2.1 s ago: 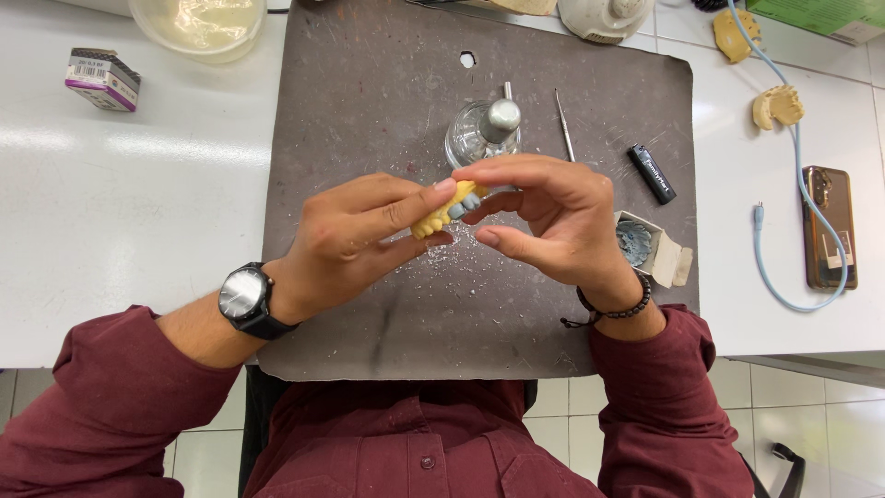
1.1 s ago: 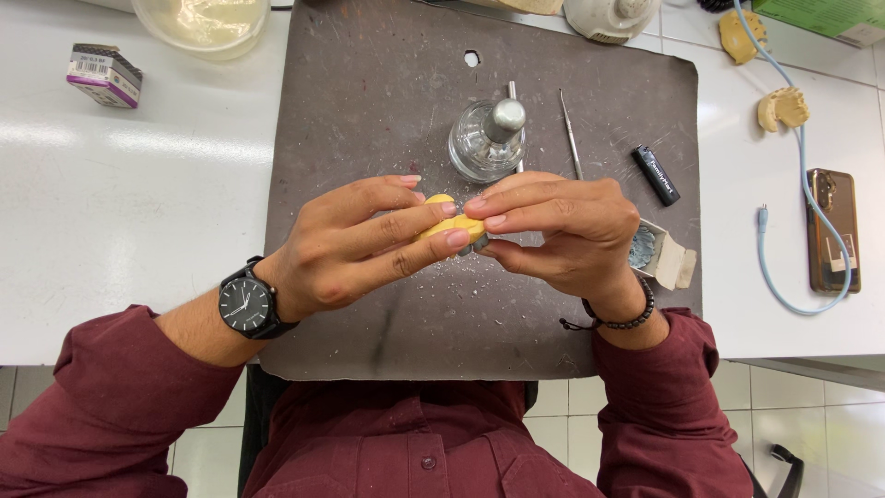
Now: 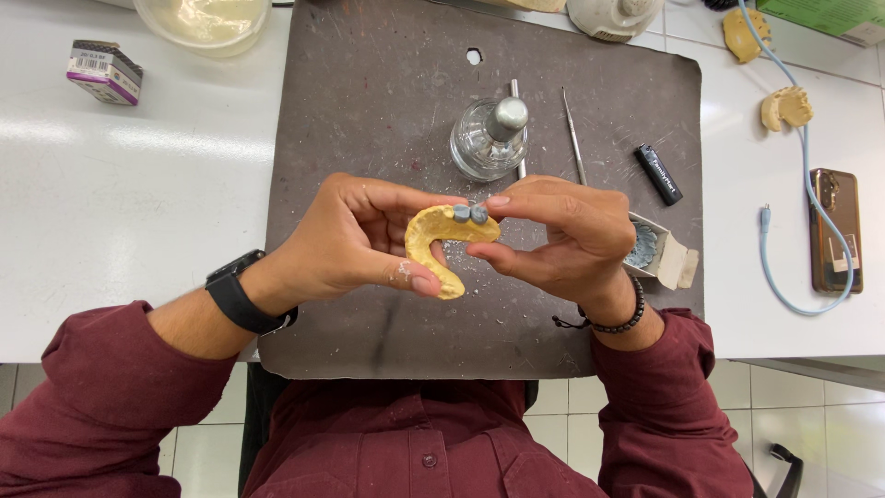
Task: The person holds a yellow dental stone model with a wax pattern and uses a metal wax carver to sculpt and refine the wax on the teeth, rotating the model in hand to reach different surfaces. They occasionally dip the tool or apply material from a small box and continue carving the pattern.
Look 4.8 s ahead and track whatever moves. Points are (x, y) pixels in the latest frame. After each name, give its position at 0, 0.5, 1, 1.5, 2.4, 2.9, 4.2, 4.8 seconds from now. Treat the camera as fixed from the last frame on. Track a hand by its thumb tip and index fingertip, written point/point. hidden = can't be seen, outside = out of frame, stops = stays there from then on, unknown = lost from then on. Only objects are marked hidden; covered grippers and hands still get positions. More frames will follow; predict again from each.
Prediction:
small blue wax tooth: (478, 213) (479, 226) (475, 230) (545, 142) hidden hidden (590, 145) (563, 156)
metal craft knife: (520, 136) (520, 136) (520, 136) (520, 136) (519, 141) (561, 115) (617, 142) (631, 180)
left hand: (432, 283)/(461, 208) (431, 292)/(462, 219) (427, 298)/(459, 218) (429, 296)/(465, 213) (440, 279)/(458, 199) (443, 284)/(466, 195) (447, 293)/(474, 195) (432, 285)/(470, 205)
right hand: (471, 248)/(496, 197) (484, 235)/(484, 206) (479, 236)/(481, 215) (547, 149)/(551, 139) (523, 177)/(549, 168) (565, 153)/(574, 147) (604, 141)/(608, 139) (571, 162)/(617, 161)

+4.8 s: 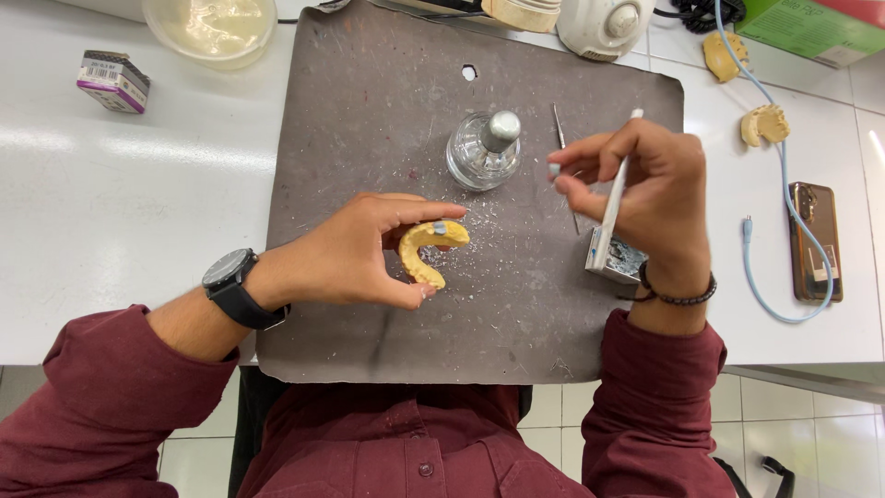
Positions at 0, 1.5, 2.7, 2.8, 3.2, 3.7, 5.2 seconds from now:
yellow dental arch model: (427, 248) (428, 241) (391, 224) stops
small blue wax tooth: (555, 170) (472, 227) (425, 210) (428, 210) (430, 216) (436, 219) (441, 238)
metal craft knife: (615, 194) (535, 243) (623, 175) (602, 155) stops
thin metal wax carver: (564, 155) (564, 155) (564, 155) (564, 155) (568, 163) (653, 137) (550, 279)
left hand: (428, 294)/(465, 216) (427, 284)/(451, 215) (430, 228)/(435, 197) (430, 228)/(437, 195) (432, 232)/(427, 208) (440, 236)/(430, 214) (441, 253)/(448, 229)
right hand: (562, 176)/(606, 176) (476, 244)/(503, 231) (627, 163)/(607, 145) (622, 164)/(633, 127) (566, 212)/(590, 205) (605, 134)/(625, 128) (465, 255)/(489, 251)

